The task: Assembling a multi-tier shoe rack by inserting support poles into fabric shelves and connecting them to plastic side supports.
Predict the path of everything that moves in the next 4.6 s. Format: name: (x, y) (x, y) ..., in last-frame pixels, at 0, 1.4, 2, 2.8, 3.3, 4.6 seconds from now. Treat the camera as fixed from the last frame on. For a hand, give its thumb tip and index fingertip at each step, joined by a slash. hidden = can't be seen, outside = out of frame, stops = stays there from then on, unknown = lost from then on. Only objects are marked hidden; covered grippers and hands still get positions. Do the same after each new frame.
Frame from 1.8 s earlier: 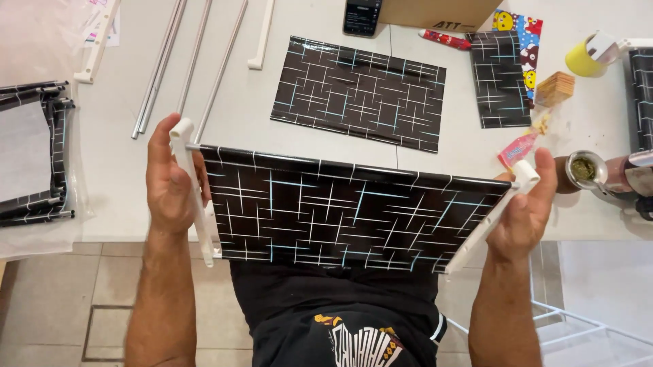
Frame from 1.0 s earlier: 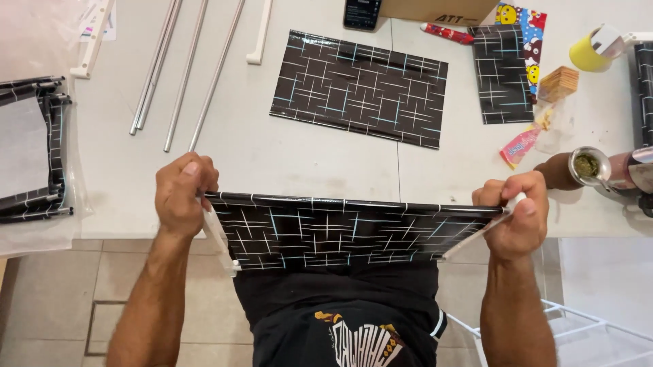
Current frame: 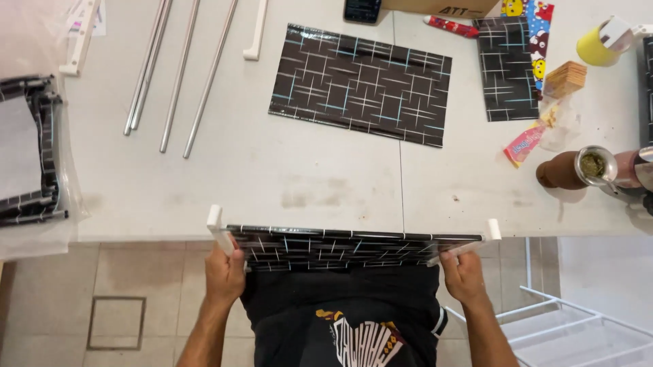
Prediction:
assembled black patterned shelf with white supports: (347, 250) (338, 152) (352, 156) (350, 151) (362, 183) (375, 181)
left hand: (238, 250)/(239, 254) (198, 193)/(218, 205) (207, 188)/(228, 204) (200, 178)/(220, 199) (192, 185)/(174, 137) (202, 145)/(162, 87)
right hand: (444, 252)/(441, 256) (478, 174)/(462, 191) (490, 194)/(464, 203) (482, 191)/(464, 212) (500, 191)/(505, 158) (614, 183)/(582, 169)

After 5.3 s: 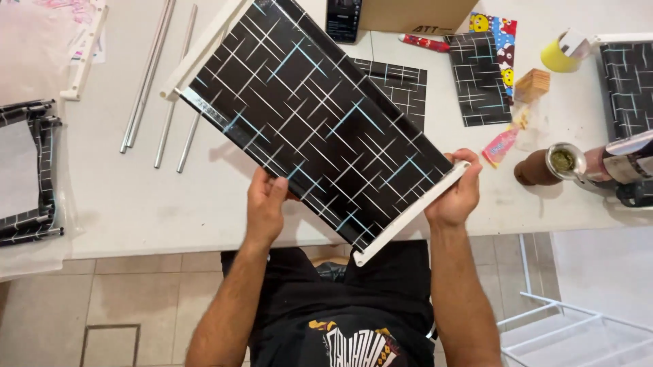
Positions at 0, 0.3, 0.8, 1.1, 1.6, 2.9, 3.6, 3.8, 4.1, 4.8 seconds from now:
assembled black patterned shelf with white supports: (318, 120) (309, 118) (296, 102) (303, 96) outside outside stops
steel thermos with black handle: (622, 163) (622, 163) (622, 163) (622, 163) (622, 163) outside outside outside outside outside
left hand: (280, 178)/(282, 165) (269, 164)/(274, 156) (265, 165)/(270, 155) (278, 166)/(282, 154) (360, 204)/(365, 198) (361, 219)/(364, 218) (365, 224)/(369, 224) stops
right hand: (485, 165)/(463, 158) (472, 167)/(442, 149) (449, 173)/(437, 149) (406, 210)/(403, 193) outside outside outside outside outside outside

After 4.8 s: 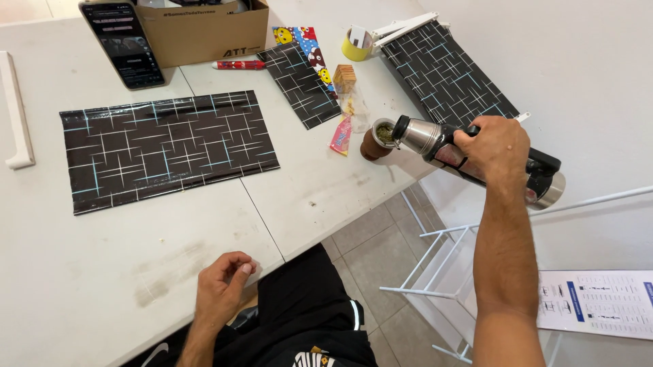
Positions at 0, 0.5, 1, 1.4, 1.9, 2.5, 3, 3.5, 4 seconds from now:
steel thermos with black handle: (472, 160) (473, 162) (448, 176) (460, 147) (473, 105) (325, 161) stops
brown mate cup with metal straw: (380, 140) (380, 140) (380, 140) (380, 140) (380, 140) (382, 139) (365, 155) (253, 267) (234, 321)
right hand: (463, 135)/(472, 145) (464, 136)/(472, 146) (455, 153)/(462, 167) (493, 133)/(490, 146) (499, 122)/(496, 130) (375, 158)/(409, 120) (356, 166)/(390, 129) (237, 313)/(261, 205) outside/(238, 259)

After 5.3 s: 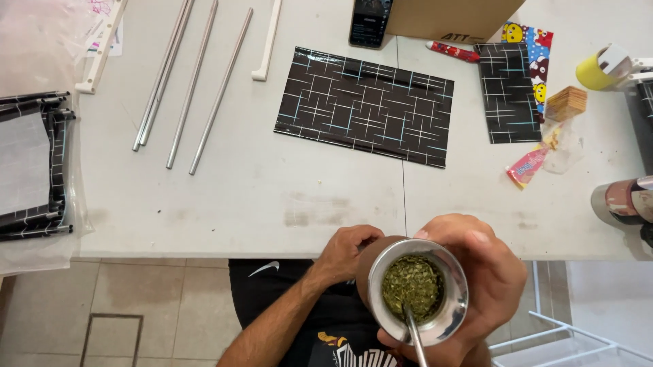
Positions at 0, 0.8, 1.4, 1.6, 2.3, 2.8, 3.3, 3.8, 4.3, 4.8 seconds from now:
brown mate cup with metal straw: (410, 285) (389, 273) (375, 275) (371, 276) (385, 290) (401, 288) (542, 212) (601, 205) (592, 209) (592, 209)
left hand: (385, 252)/(386, 244) (378, 242)/(382, 239) (378, 248)/(383, 240) (383, 252)/(383, 241) (380, 243)/(383, 243) (380, 243)/(383, 244) (378, 245)/(382, 245) (379, 244)/(382, 245) (379, 243)/(383, 239) (200, 158)/(185, 141)
right hand: (389, 327)/(480, 237) (372, 315)/(443, 214) (361, 315)/(431, 219) (357, 322)/(424, 226) (389, 342)/(444, 245) (422, 354)/(464, 247) (530, 215)/(603, 206) (591, 206)/(649, 199) (429, 205)/(448, 193) (397, 197)/(409, 181)

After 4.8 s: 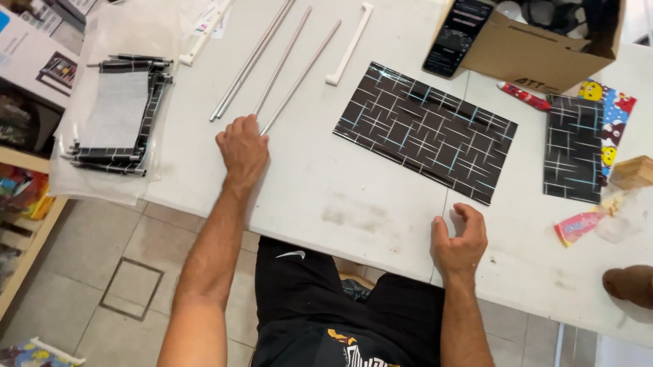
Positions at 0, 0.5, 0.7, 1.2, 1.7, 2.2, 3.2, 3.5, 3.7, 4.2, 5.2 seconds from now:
black patterned fabric sheet: (426, 131) (426, 131) (426, 131) (426, 131) (423, 132) (338, 169) (343, 158) stops
silver metal pole: (281, 69) (291, 77) (321, 72) (549, 200) (520, 216) (518, 216) (493, 305) (499, 308) (497, 299) (479, 289) (397, 224)
silver metal pole: (299, 82) (297, 77) (330, 74) (566, 194) (528, 215) (533, 210) (495, 288) (490, 291) (487, 286) (479, 277) (469, 236)
left hand: (264, 139)/(255, 121) (261, 134)/(259, 138) (299, 162)/(302, 166) (401, 201)/(405, 189) (377, 149)/(377, 156) (296, 202)/(298, 200) (393, 223)/(391, 230) (397, 236)/(393, 234) (399, 251)/(398, 240) (395, 235)/(400, 236) (390, 218)/(395, 220)
right hand: (440, 218)/(456, 205) (439, 215)/(454, 204) (442, 216)/(452, 207) (484, 237)/(475, 225) (485, 242)/(475, 232) (496, 248)/(488, 232) (506, 321)/(508, 319) (506, 321)/(513, 319) (504, 309)/(511, 306) (489, 297)/(491, 296) (485, 264)/(489, 259)

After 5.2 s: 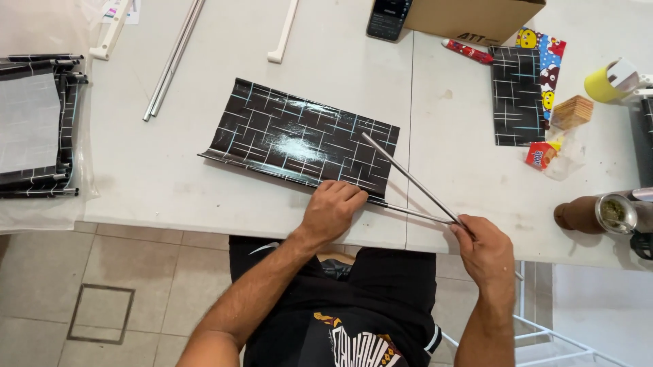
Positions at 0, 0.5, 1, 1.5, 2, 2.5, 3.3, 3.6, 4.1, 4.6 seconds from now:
black patterned fabric sheet: (303, 141) (328, 149) (322, 146) (325, 151) (323, 151) (303, 159) stops
silver metal pole: (367, 201) (340, 199) (329, 196) (329, 200) (327, 200) (303, 208) stops
silver metal pole: (437, 202) (416, 203) (409, 203) (402, 203) (406, 196) (376, 216) (479, 229) (475, 225) (476, 224) (473, 216)
left hand: (360, 196)/(365, 197) (280, 165)/(271, 155) (242, 176)/(234, 168) (239, 181)/(235, 172) (234, 184)/(228, 177) (218, 183)/(206, 173) (381, 143)/(383, 141) (378, 140)/(385, 137) (372, 140)/(385, 138) (376, 144)/(386, 146)
right hand: (454, 226)/(457, 220) (432, 222)/(433, 216) (423, 220)/(425, 214) (417, 218)/(418, 214) (420, 218)/(422, 212) (395, 237)/(394, 229) (490, 242)/(487, 242) (486, 236)/(484, 236) (486, 234)/(484, 233) (484, 228)/(483, 221)

